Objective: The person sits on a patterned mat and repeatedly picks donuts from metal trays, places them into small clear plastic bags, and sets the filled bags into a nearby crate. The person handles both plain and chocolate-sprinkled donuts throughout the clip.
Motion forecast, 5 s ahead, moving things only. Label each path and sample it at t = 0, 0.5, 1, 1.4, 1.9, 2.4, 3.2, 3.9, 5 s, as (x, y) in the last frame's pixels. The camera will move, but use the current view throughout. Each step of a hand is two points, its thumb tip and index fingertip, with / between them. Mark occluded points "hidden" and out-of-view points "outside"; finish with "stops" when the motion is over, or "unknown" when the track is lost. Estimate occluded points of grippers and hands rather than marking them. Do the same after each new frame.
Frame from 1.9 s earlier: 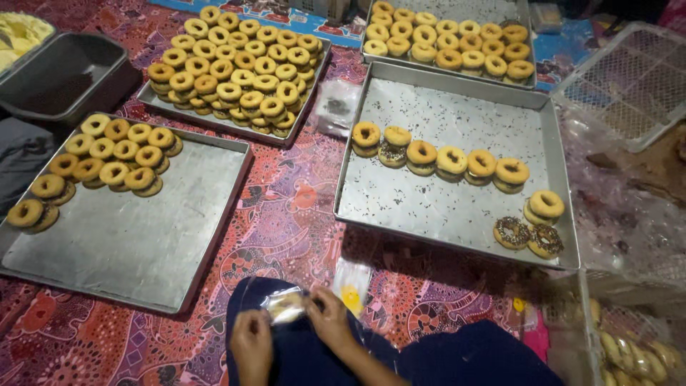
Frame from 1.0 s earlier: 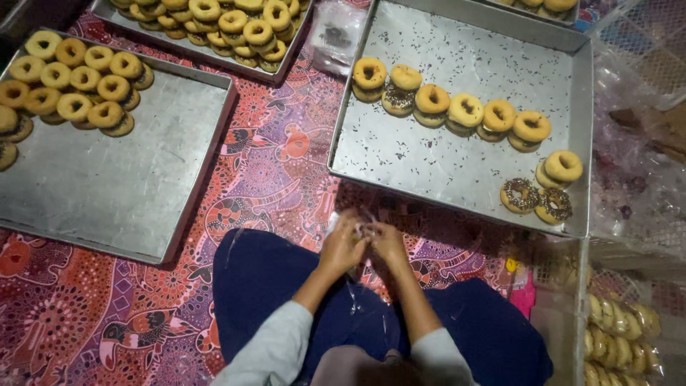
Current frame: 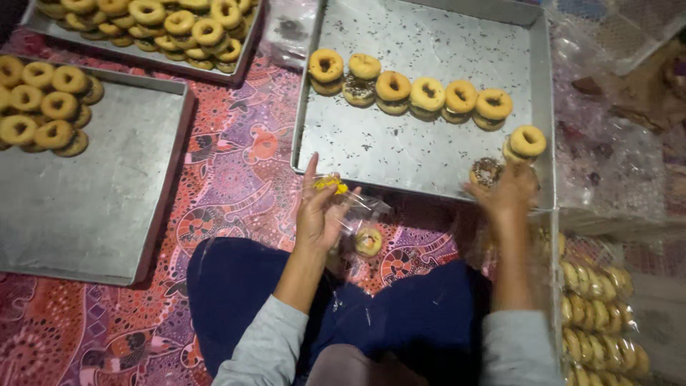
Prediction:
chocolate-sprinkled donut: (487, 174) (357, 223) (313, 207) (258, 296) (260, 302) (261, 307) (247, 291) (373, 244) hidden
clear bag with yellow logo: (345, 199) (316, 197) (315, 209) (259, 291) (262, 289) (261, 301) (248, 291) (373, 244) hidden
clear bag with yellow logo: hidden hidden hidden hidden hidden hidden hidden (336, 238) (403, 190)
left hand: (333, 190)/(317, 162) (274, 186)/(294, 172) (349, 267)/(323, 228) (241, 291)/(248, 289) (253, 287)/(253, 275) (219, 287)/(231, 273) (217, 292)/(224, 299) (328, 238)/(330, 226) (395, 180)/(387, 162)
right hand: (464, 183)/(505, 156) (360, 249)/(364, 213) (326, 234)/(332, 195) (269, 278)/(270, 274) (259, 263)/(252, 244) (276, 287)/(269, 280) (270, 274)/(278, 277) (383, 233)/(394, 225) (407, 216)/(407, 201)

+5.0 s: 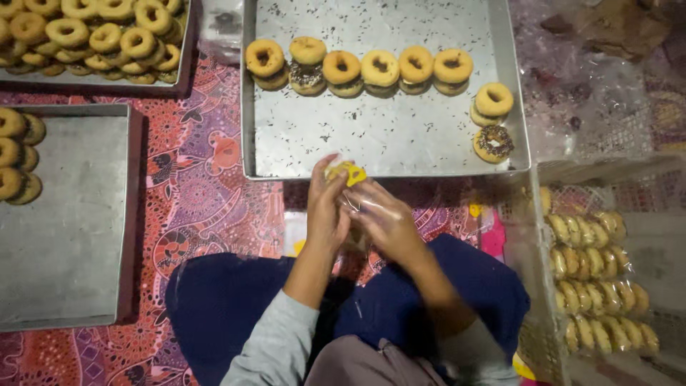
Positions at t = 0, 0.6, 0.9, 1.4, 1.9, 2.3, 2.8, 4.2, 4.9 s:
chocolate-sprinkled donut: (494, 100) (455, 134) (352, 186) (325, 185) (276, 267) (235, 334) (228, 316) (244, 303) (344, 226)
clear bag with yellow logo: (354, 187) (336, 156) (334, 173) (321, 192) (251, 298) (218, 340) (211, 327) (237, 308) (343, 227)
left hand: (342, 178)/(331, 160) (304, 145)/(323, 143) (298, 159)/(319, 143) (345, 228)/(338, 214) (238, 314)/(236, 308) (199, 323)/(205, 316) (212, 305)/(212, 294) (209, 323)/(211, 325) (349, 224)/(339, 223)
right hand: (362, 213)/(361, 197) (453, 148)/(472, 114) (350, 209)/(367, 171) (344, 214)/(343, 181) (265, 290)/(263, 281) (221, 332)/(215, 320) (260, 289)/(258, 275) (261, 286)/(262, 287) (353, 218)/(364, 209)

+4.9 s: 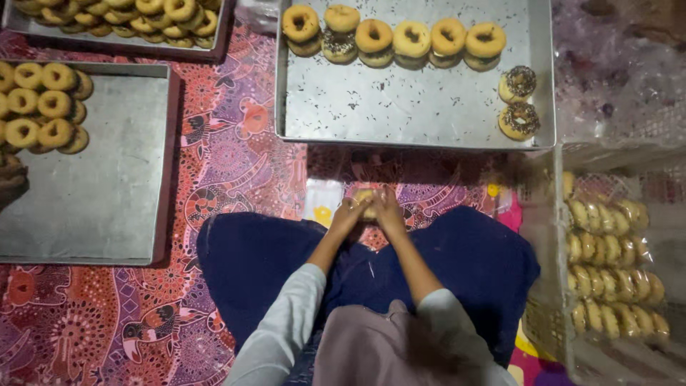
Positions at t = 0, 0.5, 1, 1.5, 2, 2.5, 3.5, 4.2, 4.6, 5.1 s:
donut in clear plastic bag: (367, 208) (374, 191) (522, 193) hidden hidden hidden hidden hidden hidden hidden
chocolate-sprinkled donut: (366, 206) (366, 194) (532, 197) hidden hidden hidden hidden hidden hidden hidden
chocolate-sprinkled donut: (364, 202) (354, 199) (544, 201) hidden hidden hidden hidden hidden hidden hidden
chocolate-sprinkled donut: (519, 120) (519, 120) (519, 120) (519, 120) (519, 120) (519, 120) (511, 116) (338, 167) (327, 169) (250, 268)
clear bag with yellow logo: (366, 206) (366, 194) (532, 197) hidden hidden hidden hidden hidden hidden hidden
clear bag with yellow logo: (364, 202) (354, 199) (544, 201) hidden hidden hidden hidden hidden hidden hidden
clear bag with yellow logo: hidden hidden hidden (320, 207) (326, 208) (336, 202) (361, 170) (321, 160) (313, 168) (237, 268)
left hand: (372, 198)/(360, 197) (347, 200)/(353, 189) (403, 212)/(398, 207) (316, 206)/(312, 195) (314, 201)/(314, 195) (339, 209)/(332, 193) (334, 152)/(329, 149) (276, 154)/(292, 135) (342, 218)/(301, 180) (224, 258)/(231, 256)
right hand: (375, 193)/(386, 185) (408, 180)/(408, 176) (548, 208)/(548, 202) (586, 166)/(597, 165) (558, 189)/(565, 180) (342, 195)/(347, 183) (458, 125)/(498, 96) (335, 193)/(343, 156) (324, 186)/(327, 147) (240, 269)/(245, 263)

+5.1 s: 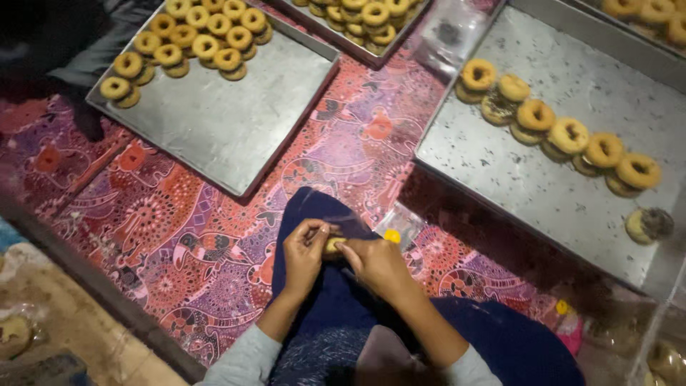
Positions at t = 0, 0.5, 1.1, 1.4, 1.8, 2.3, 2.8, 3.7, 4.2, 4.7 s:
chocolate-sprinkled donut: (334, 248) (344, 242) (334, 235) (323, 263) (333, 251) (363, 234) hidden hidden (462, 255) (462, 255)
chocolate-sprinkled donut: (648, 225) (648, 225) (648, 225) (648, 225) (648, 225) (648, 225) (648, 225) (648, 225) (667, 210) (475, 193)
clear bag with yellow logo: (336, 242) (345, 235) (334, 234) (329, 255) (333, 244) (363, 233) hidden hidden (462, 255) (462, 255)
clear bag with yellow logo: hidden hidden hidden hidden hidden hidden (408, 228) (492, 198) (476, 182) (475, 177)
left hand: (327, 228)/(332, 230) (332, 229)/(335, 222) (337, 242)/(326, 222) (321, 248)/(311, 234) (320, 231)/(322, 233) (349, 236)/(346, 238) (400, 225)/(405, 220) (469, 208)/(451, 172) (450, 160)/(449, 149) (418, 145)/(434, 137)
right hand: (342, 245)/(346, 243) (378, 216)/(378, 195) (351, 240)/(343, 230) (362, 242)/(361, 241) (355, 231)/(353, 234) (378, 238)/(385, 227) (445, 227)/(458, 223) (464, 227)/(470, 207) (637, 207)/outside (463, 214)/(488, 189)

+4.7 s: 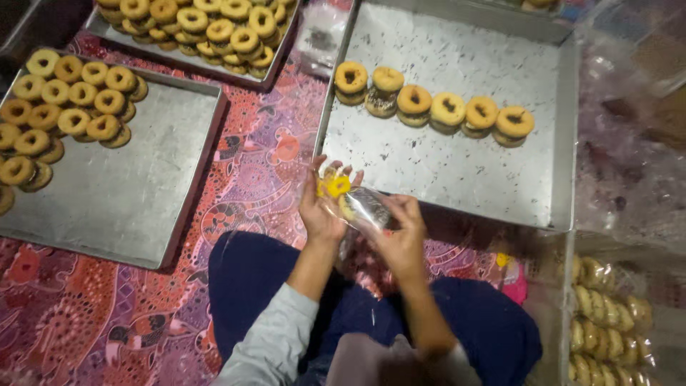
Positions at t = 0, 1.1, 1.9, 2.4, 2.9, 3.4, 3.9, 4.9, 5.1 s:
chocolate-sprinkled donut: (364, 208) (256, 309) (275, 302) (275, 269) (388, 255) (384, 263) stops
chocolate-sprinkled donut: (350, 76) (350, 76) (350, 76) (350, 76) (350, 76) (350, 76) (350, 76) (323, 190) (292, 212)
clear bag with yellow logo: (348, 199) (239, 310) (266, 299) (271, 271) (387, 255) (384, 263) stops
clear bag with yellow logo: hidden hidden hidden hidden (336, 247) (337, 248) (335, 212) (268, 181) (280, 195)
left hand: (302, 175)/(316, 163) (244, 281)/(251, 273) (238, 278)/(248, 271) (257, 277)/(254, 283) (334, 236)/(340, 222) (327, 232)/(315, 208) (319, 203)/(308, 192) (244, 180)/(256, 173) (244, 182)/(257, 167)
right hand: (360, 231)/(375, 201) (249, 298)/(243, 288) (283, 277)/(274, 275) (303, 267)/(304, 267) (398, 241)/(403, 235) (339, 236)/(340, 229) (331, 220)/(335, 203) (323, 205)/(335, 173) (295, 228)/(306, 196)

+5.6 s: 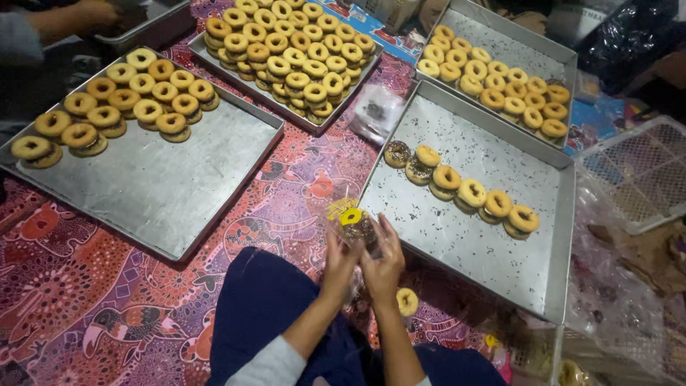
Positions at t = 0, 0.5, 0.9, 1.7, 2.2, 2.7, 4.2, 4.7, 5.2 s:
chocolate-sprinkled donut: (404, 301) (404, 301) (404, 301) (404, 301) (404, 301) (404, 301) (428, 299) (434, 295) outside
chocolate-sprinkled donut: (406, 302) (406, 302) (406, 302) (406, 302) (406, 302) (406, 302) (416, 296) (425, 296) outside
chocolate-sprinkled donut: (357, 227) (317, 271) (283, 309) (290, 307) (296, 294) (365, 291) (403, 292) (415, 297) outside
clear bag with yellow logo: (404, 301) (404, 301) (404, 301) (404, 301) (404, 301) (404, 301) (428, 299) (434, 295) outside
clear bag with yellow logo: (406, 302) (406, 302) (406, 302) (406, 302) (406, 302) (406, 302) (416, 296) (425, 296) outside
clear bag with yellow logo: (353, 222) (314, 274) (285, 301) (289, 306) (293, 297) (359, 292) (394, 296) (403, 300) outside
left hand: (356, 241)/(335, 218) (306, 281)/(307, 274) (276, 283)/(281, 281) (258, 275)/(279, 278) (282, 286)/(270, 302) (349, 292)/(343, 294) (396, 288)/(396, 289) (408, 291)/(396, 286) (425, 299)/(422, 291)
right hand: (360, 246)/(371, 218) (327, 278)/(326, 266) (295, 294)/(293, 284) (297, 290)/(287, 286) (313, 288)/(314, 298) (372, 292)/(368, 288) (442, 305)/(448, 296) (410, 295)/(414, 295) outside

